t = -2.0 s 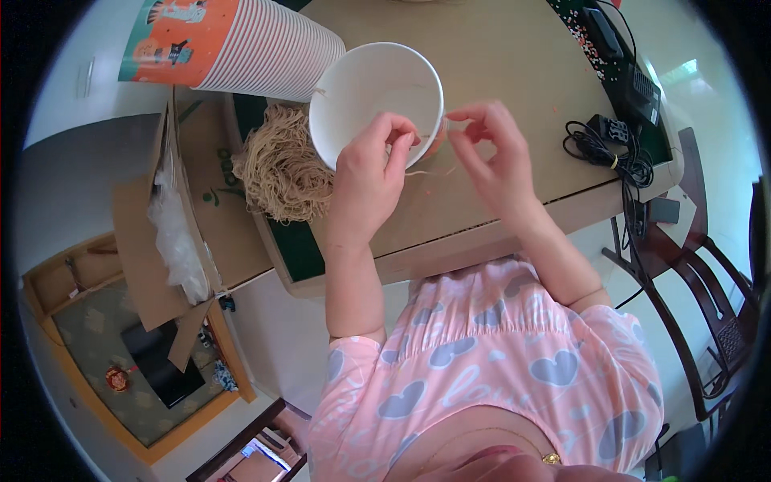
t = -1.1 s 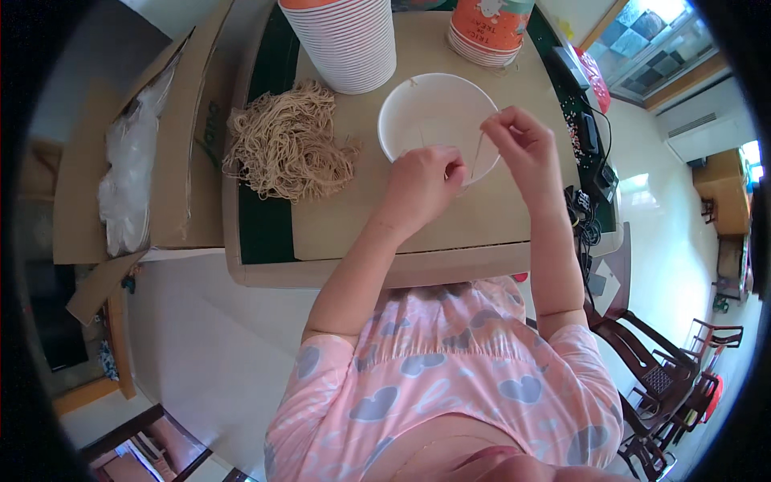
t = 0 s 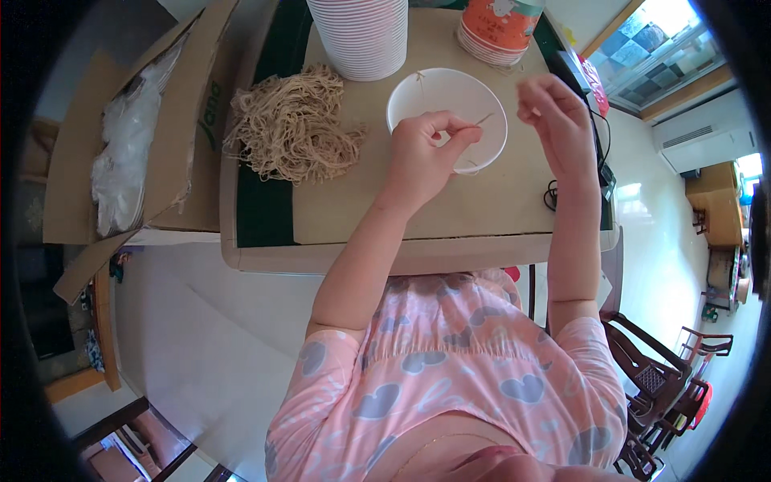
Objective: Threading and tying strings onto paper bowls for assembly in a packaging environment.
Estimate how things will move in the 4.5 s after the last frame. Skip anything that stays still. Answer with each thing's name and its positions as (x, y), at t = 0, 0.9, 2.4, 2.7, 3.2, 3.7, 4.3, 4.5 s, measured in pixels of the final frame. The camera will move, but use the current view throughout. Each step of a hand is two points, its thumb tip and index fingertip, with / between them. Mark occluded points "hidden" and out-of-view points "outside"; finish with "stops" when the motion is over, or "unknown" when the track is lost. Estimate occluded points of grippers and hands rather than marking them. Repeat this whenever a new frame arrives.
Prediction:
orange paper bowl with white inside: (447, 119) (444, 120) (412, 160) (414, 160) (399, 165) stops
tan twine string: (479, 122) (472, 148) (459, 190) (463, 176) (447, 183) (442, 169) (439, 179) (443, 177)
left hand: (477, 135)/(476, 133) (459, 156)/(455, 149) (450, 202)/(453, 201) (462, 199)/(460, 193) (449, 164)/(453, 178) (439, 175)/(440, 174) (431, 181)/(434, 174) (432, 181)/(435, 173)
right hand: (525, 90)/(515, 79) (486, 146)/(488, 143) (466, 182)/(468, 179) (464, 178)/(463, 176) (461, 177)/(466, 174) (461, 185)/(452, 167) (442, 184)/(448, 181) (442, 184)/(449, 181)

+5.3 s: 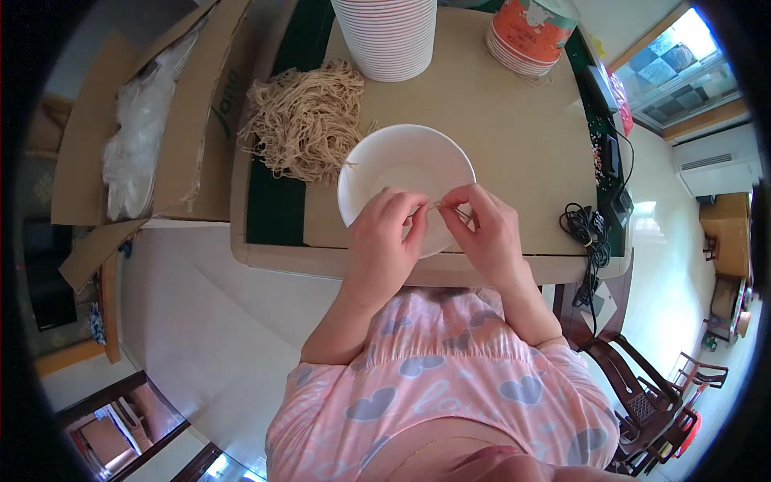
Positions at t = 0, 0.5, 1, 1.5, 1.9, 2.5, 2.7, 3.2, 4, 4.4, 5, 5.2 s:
orange paper bowl with white inside: (406, 186) (408, 186) (408, 185) (406, 185) (407, 185) (406, 185) (407, 184) (409, 176) (428, 212) (421, 195) (438, 170) (500, 176)
tan twine string: (438, 206) (445, 207) (436, 206) (431, 204) (429, 202) (428, 203) (426, 202) (463, 184) (478, 163) (484, 157) hidden hidden
left hand: (424, 210)/(422, 201) (423, 211)/(422, 203) (429, 211)/(427, 195) (421, 205)/(419, 198) (423, 206)/(420, 198) (421, 205)/(417, 200) (417, 200)/(414, 197) (451, 192)/(441, 192) (453, 159)/(452, 158) (371, 139)/(370, 142) (378, 153)/(374, 150) (387, 142)/(387, 139)
right hand: (447, 212)/(451, 197) (443, 211)/(446, 195) (444, 212)/(446, 202) (442, 213)/(443, 206) (436, 212)/(440, 205) (436, 210)/(439, 206) (436, 211)/(439, 208) (471, 186)/(473, 178) (477, 168)/(474, 153) (478, 132)/(471, 136) (473, 146)/(462, 129) (523, 109)/(498, 83)

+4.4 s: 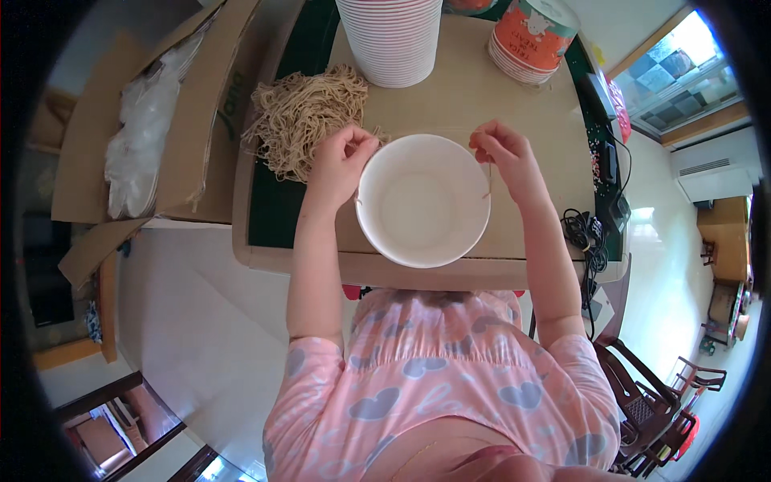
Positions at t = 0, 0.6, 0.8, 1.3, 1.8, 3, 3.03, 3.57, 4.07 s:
orange paper bowl with white inside: (423, 200) (437, 173) (497, 178) (587, 6) (530, 26) (539, 26) stops
orange paper bowl with white inside: hidden hidden outside outside outside outside outside (427, 3) hidden
orange paper bowl with white inside: hidden hidden hidden hidden hidden outside outside (474, 131) (484, 156)
orange paper bowl with white inside: hidden hidden hidden hidden hidden outside outside (481, 105) hidden
left hand: (374, 144)/(374, 147) (380, 158)/(377, 155) (391, 147)/(391, 144) (398, 177)/(399, 177) (381, 143)/(382, 142) unknown
right hand: (479, 138)/(472, 142) (474, 152)/(463, 135) (523, 116)/(499, 91) outside (522, 12)/outside unknown

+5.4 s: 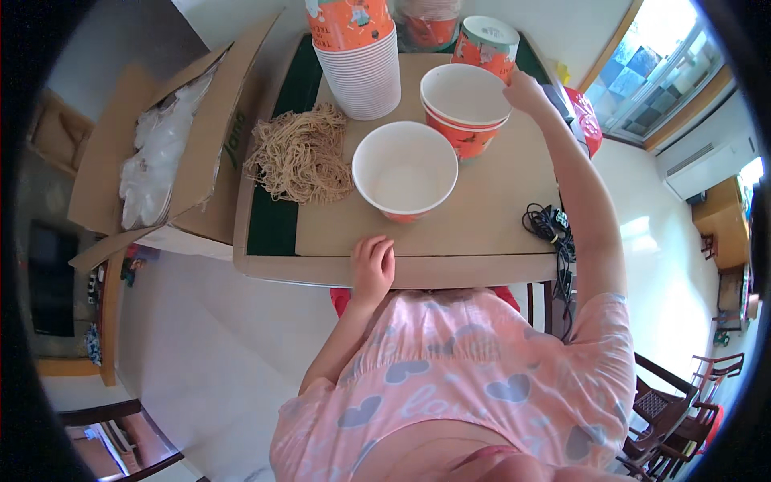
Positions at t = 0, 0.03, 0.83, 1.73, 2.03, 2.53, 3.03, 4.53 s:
orange paper bowl with white inside: (465, 98) (467, 96) outside outside stops
left hand: (391, 252)/(390, 244) (392, 251)/(391, 244) (395, 254)/(394, 246) (394, 258)/(395, 250) (391, 259)/(395, 249) (344, 234)/(340, 223) (300, 173)/(297, 172) (370, 259)/(367, 255)
right hand: (508, 91)/(509, 88) (509, 90)/(510, 87) outside (508, 124)/(506, 119) (486, 210)/(487, 204) (447, 225)/(437, 222) (451, 225)/(444, 224) (443, 141)/(431, 160)

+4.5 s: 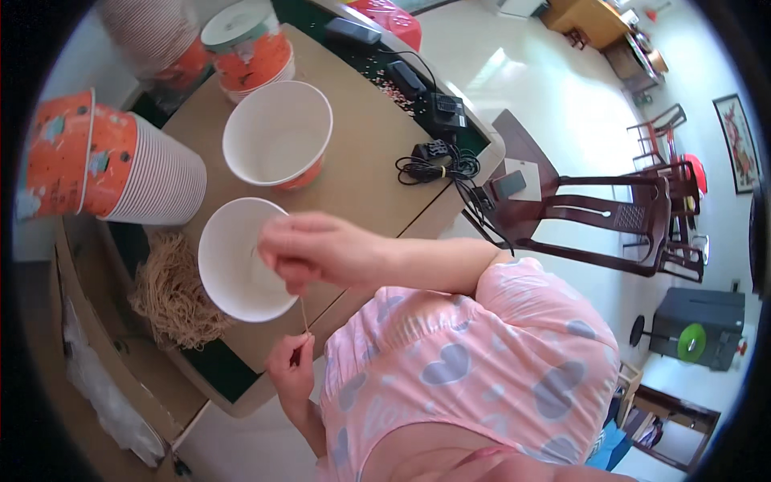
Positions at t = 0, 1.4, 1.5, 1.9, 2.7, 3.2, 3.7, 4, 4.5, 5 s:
orange paper bowl with white inside: (278, 135) (278, 135) (278, 135) (278, 135) (288, 134) (293, 135) (291, 134) (293, 134) stops
tan twine string: (302, 307) (379, 252) (381, 257) (376, 245) stops
left hand: (309, 340)/(305, 340) (359, 258)/(353, 217) (368, 251)/(365, 216) (340, 239)/(336, 231) (308, 174)/(308, 161) (316, 172)/(316, 158) (309, 164)/(312, 157) (314, 175)/(309, 164) (318, 165)/(321, 157) (325, 161)/(325, 160)
right hand: (266, 234)/(274, 264) (387, 245)/(386, 241) (384, 241)/(384, 236) (364, 232)/(359, 220) (342, 181)/(343, 184) (334, 177)/(338, 182) (330, 174)/(331, 178) (330, 178)/(331, 180) (337, 171)/(336, 174) (334, 171)/(332, 173)

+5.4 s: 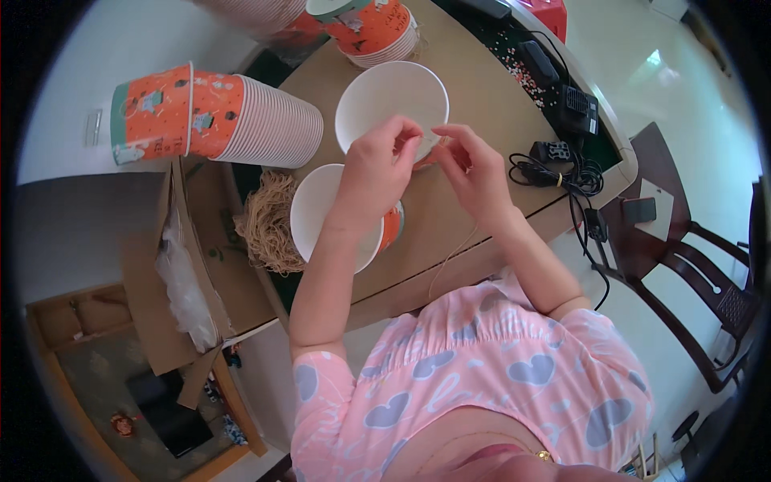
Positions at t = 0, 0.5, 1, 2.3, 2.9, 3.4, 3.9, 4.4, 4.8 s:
tan twine string: (459, 246) (468, 231) (451, 244) (420, 263) (415, 270) (411, 274) (402, 293) (409, 286) (412, 280)
left hand: (415, 138)/(415, 135) (429, 139)/(439, 128) (399, 144)/(399, 136) (419, 285)/(416, 262) (424, 268)/(426, 251) (401, 287)/(404, 279) (398, 297)/(394, 279) (399, 290)/(399, 283) (394, 287)/(396, 292)
right hand: (438, 152)/(441, 129) (450, 145)/(446, 124) (434, 167)/(431, 151) (429, 262)/(421, 258) (439, 233)/(432, 231) (414, 270)/(413, 266) (405, 283)/(400, 283) (413, 290)/(394, 273) (408, 288)/(407, 284)

